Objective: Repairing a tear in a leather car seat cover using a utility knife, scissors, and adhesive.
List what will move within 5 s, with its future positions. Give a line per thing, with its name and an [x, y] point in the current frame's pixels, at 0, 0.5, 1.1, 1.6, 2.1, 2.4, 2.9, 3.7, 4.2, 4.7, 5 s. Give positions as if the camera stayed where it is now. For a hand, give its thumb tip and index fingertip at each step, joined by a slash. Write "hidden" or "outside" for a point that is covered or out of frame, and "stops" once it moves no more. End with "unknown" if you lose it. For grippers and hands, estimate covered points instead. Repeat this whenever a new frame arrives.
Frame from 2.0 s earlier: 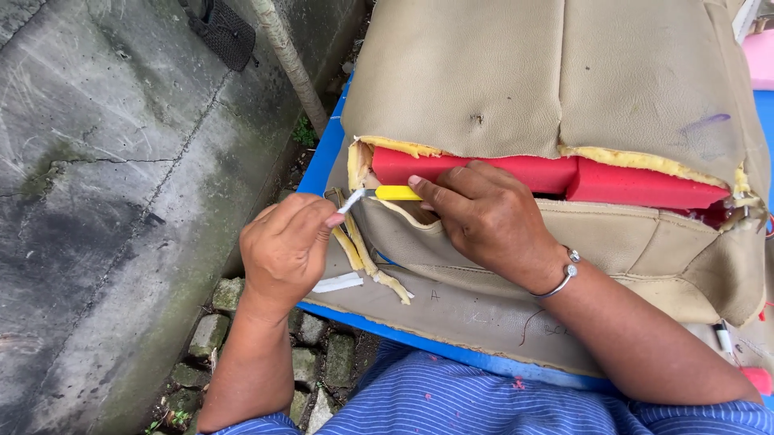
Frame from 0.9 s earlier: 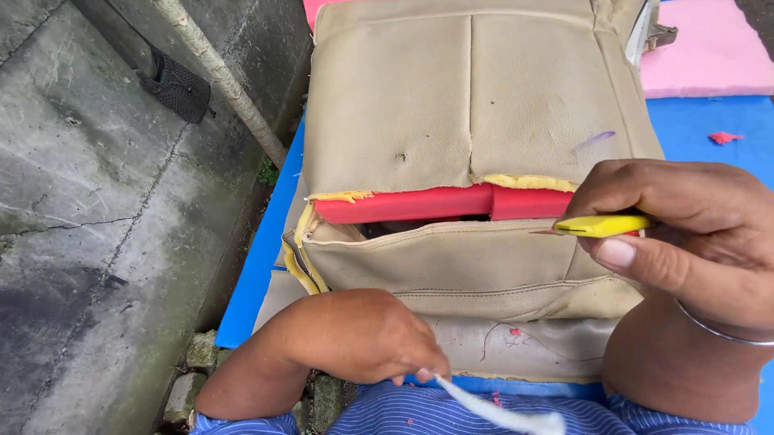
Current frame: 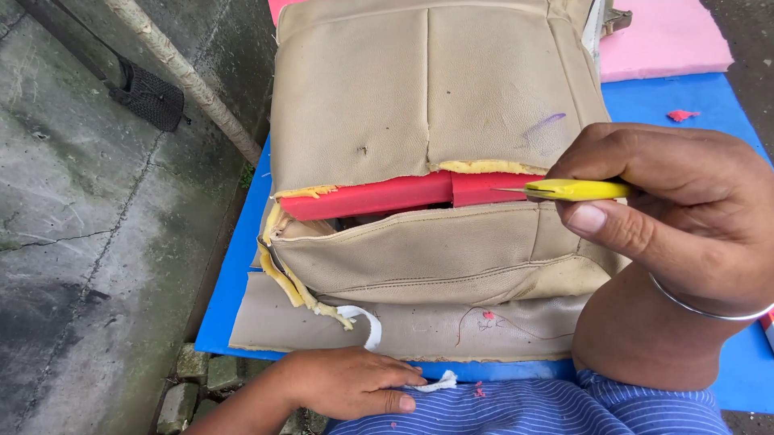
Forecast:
yellow utility knife: [578, 190] [551, 171] [494, 123] [488, 116] [543, 103] [525, 119] [656, 119] hidden hidden hidden hidden
white piping cord scrap: [433, 384] [381, 406] hidden hidden hidden hidden hidden hidden hidden hidden hidden
beige leather seat cover: [429, 143] [429, 143] [429, 143] [429, 143] [429, 143] [429, 143] [419, 130] [416, 131] [414, 124] stops
left hand: [409, 402]/[426, 382] [382, 388]/[406, 341] [440, 162]/[439, 136] [459, 147]/[458, 109] [455, 198]/[470, 156] [443, 182]/[452, 152] [461, 160]/[476, 156] [475, 154]/[467, 153] [474, 149]/[468, 146] [452, 132]/[442, 142] [470, 156]/[456, 133]
right hand: [575, 207]/[556, 195] [547, 207]/[533, 175] [507, 154]/[490, 150] [502, 155]/[473, 114] [554, 144]/[522, 93] [511, 152]/[502, 115] [672, 145]/[664, 117] [508, 158]/[508, 156] [490, 160]/[494, 151] [484, 152]/[489, 135] [475, 143]/[478, 147]

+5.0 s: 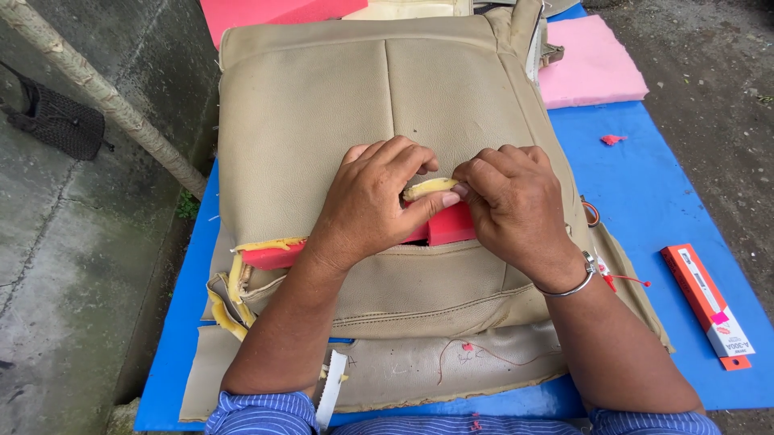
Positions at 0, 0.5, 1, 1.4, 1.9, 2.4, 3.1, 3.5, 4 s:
left hand: [453, 195]/[435, 171] [445, 177]/[433, 185] [435, 170]/[423, 173] [429, 163]/[421, 169] [435, 169]/[422, 173] [394, 213]/[389, 185] [403, 174]/[383, 175] [440, 195]/[433, 187] [434, 178]/[422, 187]
right hand: [454, 180]/[457, 184] [459, 185]/[466, 186] [482, 169]/[488, 170] [511, 173]/[516, 168] [483, 188]/[482, 174] [500, 155]/[502, 164] [461, 191]/[459, 189] [458, 188]/[466, 189] [481, 172]/[486, 179]

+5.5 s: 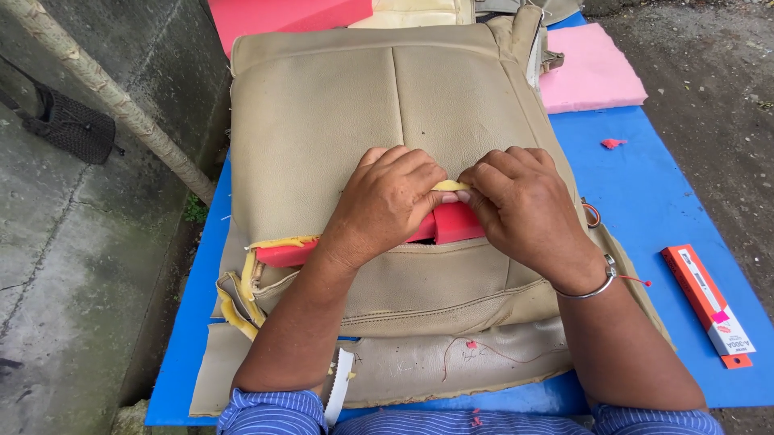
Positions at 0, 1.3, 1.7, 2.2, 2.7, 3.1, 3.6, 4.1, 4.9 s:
left hand: [453, 198]/[443, 184] [431, 165]/[414, 175] [431, 164]/[410, 175] [432, 160]/[411, 171] [445, 210]/[428, 175] [393, 235]/[414, 157] [404, 221]/[434, 162] [413, 213]/[440, 164] [419, 216]/[453, 181]
right hand: [465, 191]/[469, 188] [541, 194]/[539, 176] [543, 150]/[572, 181] [527, 219]/[469, 185] [459, 225]/[446, 169] [459, 198]/[453, 175] [445, 224]/[447, 188] [459, 212]/[458, 195] [510, 220]/[490, 186]

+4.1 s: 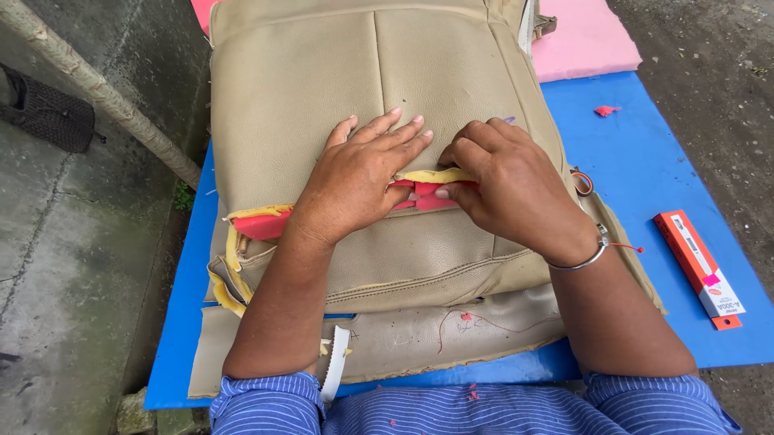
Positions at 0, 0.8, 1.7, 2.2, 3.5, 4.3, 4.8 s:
left hand: [404, 187]/[430, 135] [411, 191]/[444, 152] [462, 148]/[452, 155] [459, 147]/[451, 153] [457, 146]/[448, 150] [475, 163]/[460, 142] [466, 164]/[460, 154]
right hand: [451, 183]/[450, 165] [503, 190]/[482, 155] [497, 159]/[476, 159] [480, 152]/[481, 146] [519, 151]/[523, 137] [479, 141]/[486, 143] [471, 149]/[478, 151]

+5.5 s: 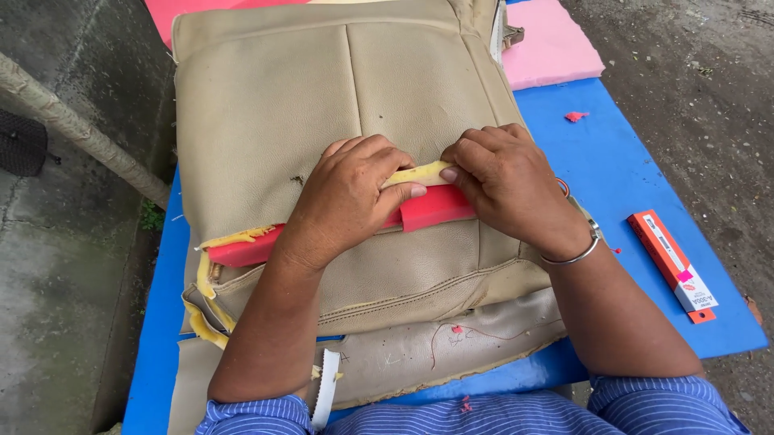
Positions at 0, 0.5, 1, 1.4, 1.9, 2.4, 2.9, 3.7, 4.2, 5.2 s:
beige leather seat cover: [363, 150] [367, 152] [367, 156] [367, 157] [367, 160] [375, 152] [379, 152] [367, 154] stops
adhesive tube with red nozzle: hidden hidden [571, 233] [571, 233] [571, 233] [571, 233] [574, 210] [576, 172] [538, 146] [536, 143]
left hand: [420, 186]/[413, 171] [412, 187]/[403, 176] [384, 214]/[380, 179] [365, 189]/[362, 185] [350, 188]/[349, 178] [345, 186]/[345, 178] [387, 216]/[379, 166] [467, 229]/[463, 196] [431, 215]/[419, 177] [428, 205]/[409, 185]
right hand: [445, 166]/[453, 167] [427, 169]/[436, 175] [418, 180]/[409, 186] [384, 209]/[392, 175] [377, 169]/[385, 172] [629, 206]/[624, 205] [584, 227]/[578, 215] [567, 185]/[557, 153] [523, 164]/[514, 131] [535, 160]/[526, 127]

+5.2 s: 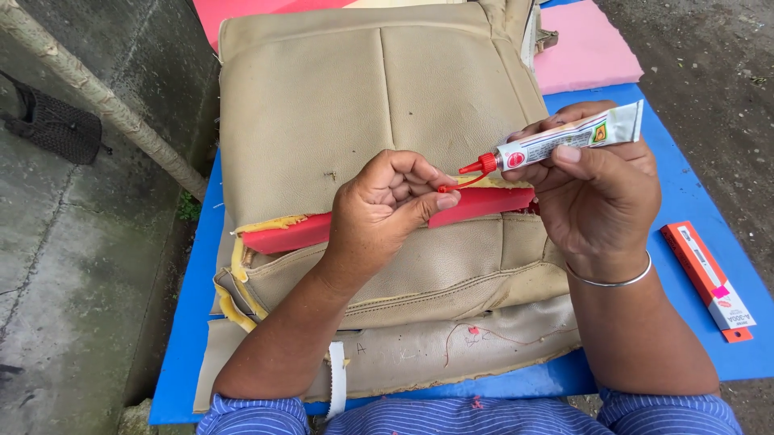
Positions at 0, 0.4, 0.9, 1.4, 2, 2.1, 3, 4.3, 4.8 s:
beige leather seat cover: [393, 150] [393, 150] [393, 150] [393, 150] [393, 150] [393, 150] [393, 149] [395, 144] [401, 135]
adhesive tube with red nozzle: [560, 140] [547, 164] [530, 188] [521, 194] [512, 176] [510, 176] [490, 224] [520, 207] [563, 216]
left hand: [451, 202]/[433, 182] [440, 200]/[419, 186] [432, 201]/[421, 188] [422, 203]/[412, 197] [418, 198]/[409, 181] [413, 197]/[405, 178] [419, 178]/[437, 166] [455, 190]/[503, 143] [472, 150]/[491, 139]
right hand: [561, 160]/[553, 127] [535, 185]/[540, 156] [513, 209]/[523, 184] [508, 214]/[522, 193] [516, 189]/[500, 163] [526, 190]/[496, 161] [460, 218]/[450, 201] [475, 181]/[479, 175] [518, 198]/[523, 194]

